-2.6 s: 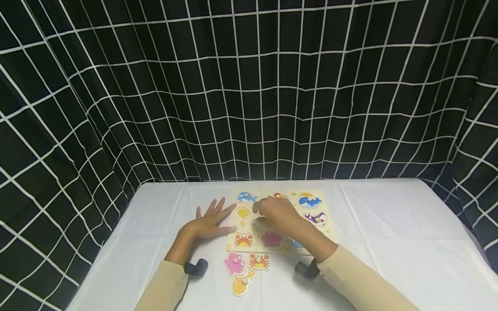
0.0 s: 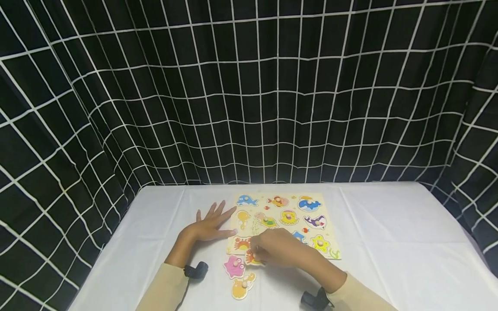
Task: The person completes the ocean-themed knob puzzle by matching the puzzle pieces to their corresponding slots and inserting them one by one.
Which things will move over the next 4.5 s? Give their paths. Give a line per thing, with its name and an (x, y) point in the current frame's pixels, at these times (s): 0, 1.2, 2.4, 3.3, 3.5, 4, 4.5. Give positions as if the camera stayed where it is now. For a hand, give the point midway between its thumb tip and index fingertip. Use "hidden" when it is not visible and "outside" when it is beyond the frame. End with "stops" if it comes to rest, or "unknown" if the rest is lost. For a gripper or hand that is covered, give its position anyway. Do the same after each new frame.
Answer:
orange crab puzzle piece: (253, 257) (240, 243) stops
right hand: (267, 247) (254, 233) (254, 234) (254, 272) (253, 271) (255, 269) (261, 273)

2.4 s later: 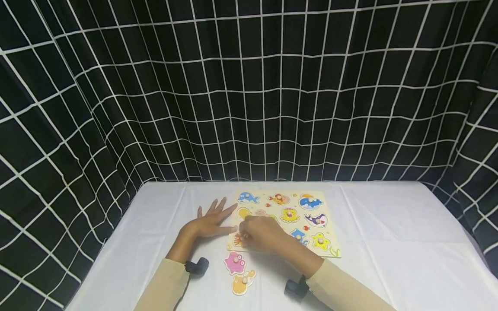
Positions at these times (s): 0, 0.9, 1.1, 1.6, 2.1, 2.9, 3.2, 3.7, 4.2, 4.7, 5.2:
yellow-orange seahorse puzzle piece: (242, 282) (242, 282) (240, 285) (239, 280) (245, 279) (250, 280) (249, 268) (249, 250) (249, 230) (245, 219) (244, 218)
right hand: (255, 231) (254, 269) (254, 268) (256, 265) (262, 270) (263, 266) (261, 256) (263, 241) (264, 224) (259, 213) (255, 206)

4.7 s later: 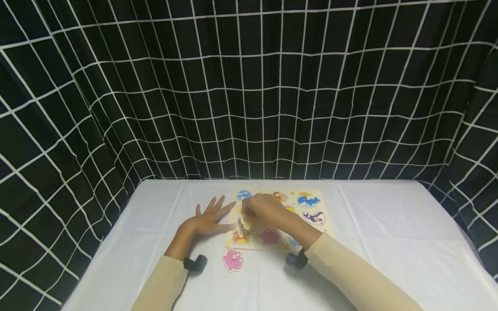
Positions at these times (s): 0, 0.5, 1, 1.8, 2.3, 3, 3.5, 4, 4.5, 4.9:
right hand: (257, 211) (253, 204) (252, 204) (251, 206) (253, 209) (251, 238) (247, 254) (244, 254) (246, 254) (250, 253)

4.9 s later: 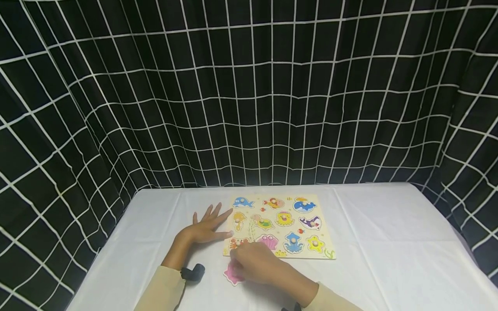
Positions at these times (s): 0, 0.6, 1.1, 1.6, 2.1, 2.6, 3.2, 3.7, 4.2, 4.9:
pink shell puzzle piece: (233, 274) (234, 274) (235, 275) (237, 271) (248, 252) (259, 242) (266, 242) stops
right hand: (247, 259) (249, 259) (249, 261) (249, 256) (260, 239) (270, 229) (277, 230) stops

